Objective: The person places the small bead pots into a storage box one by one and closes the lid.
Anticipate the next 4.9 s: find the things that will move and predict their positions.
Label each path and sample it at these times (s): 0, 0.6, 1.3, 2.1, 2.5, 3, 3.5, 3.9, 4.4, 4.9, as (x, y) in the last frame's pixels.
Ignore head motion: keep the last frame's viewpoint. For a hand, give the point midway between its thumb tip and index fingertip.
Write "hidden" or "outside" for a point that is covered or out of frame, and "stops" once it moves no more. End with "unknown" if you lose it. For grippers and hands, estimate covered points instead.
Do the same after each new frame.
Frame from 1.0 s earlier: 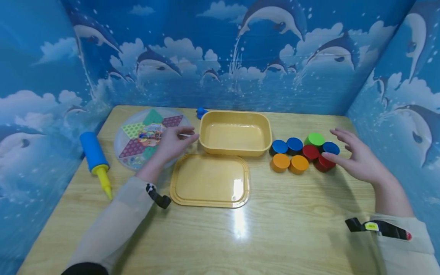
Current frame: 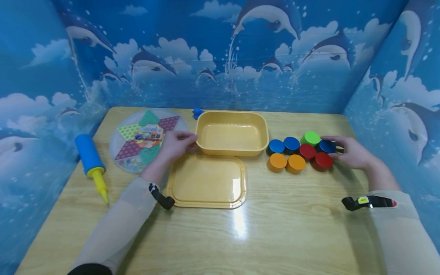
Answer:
blue bead pot: (327, 147) (326, 136) (274, 122) (222, 124) (212, 128) stops
right hand: (325, 147) (323, 133) (272, 121) (219, 123) (208, 128) (212, 125) (237, 126) (256, 139) (291, 140) (310, 133)

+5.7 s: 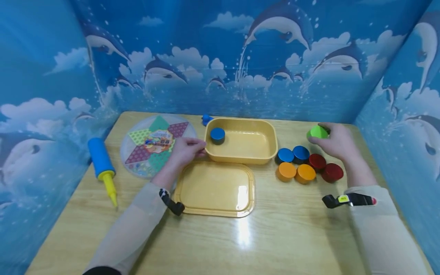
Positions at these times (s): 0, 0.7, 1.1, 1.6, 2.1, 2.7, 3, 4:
green bead pot: (318, 134) (264, 133) (246, 135) (234, 135) stops
right hand: (313, 130) (260, 130) (241, 132) (230, 133) (232, 132) (253, 134) (274, 140) (329, 166)

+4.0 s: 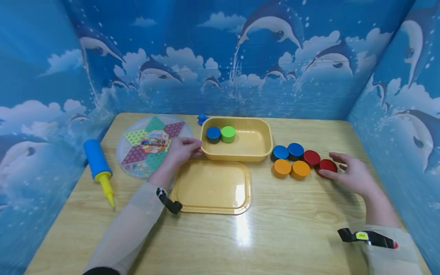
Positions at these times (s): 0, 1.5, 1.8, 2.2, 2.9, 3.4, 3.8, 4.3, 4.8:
red bead pot: (327, 168) (305, 136) (286, 129) (267, 126) (246, 130) (242, 133) stops
right hand: (323, 162) (301, 134) (282, 126) (262, 125) (241, 128) (238, 133) (245, 131) (260, 132) (289, 139)

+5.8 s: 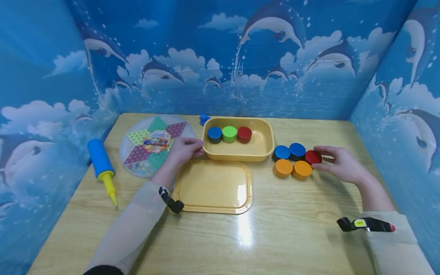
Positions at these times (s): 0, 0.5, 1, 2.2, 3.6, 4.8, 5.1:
red bead pot: (313, 158) (313, 158) (313, 142) (259, 131) (258, 134) stops
right hand: (312, 157) (311, 156) (311, 141) (256, 131) (264, 131) (303, 165) (299, 167)

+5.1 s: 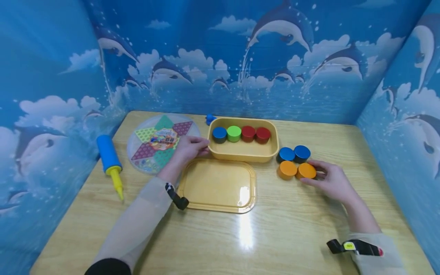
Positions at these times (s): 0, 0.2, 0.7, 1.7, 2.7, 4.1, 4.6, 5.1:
orange bead pot: (306, 172) (307, 172) (314, 157) (233, 141) (218, 146) stops
right hand: (303, 170) (304, 170) (311, 155) (230, 141) (217, 144) (288, 157) (287, 170) (288, 167)

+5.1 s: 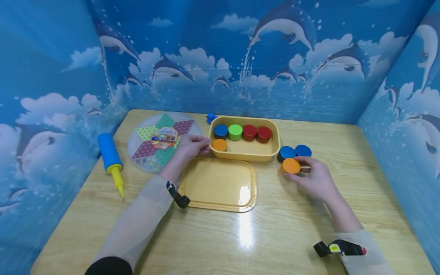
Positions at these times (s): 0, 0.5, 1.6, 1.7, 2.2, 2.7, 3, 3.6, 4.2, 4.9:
orange bead pot: (291, 167) (279, 146) (239, 143) (237, 144) stops
blue bead pot: (302, 152) (302, 152) (302, 152) (302, 152) (302, 152) (302, 152) (302, 152) (303, 153) (306, 149) (288, 137)
right hand: (289, 166) (277, 146) (237, 143) (236, 144) (238, 144) (269, 136) (292, 137) (302, 151) (305, 148) (287, 136)

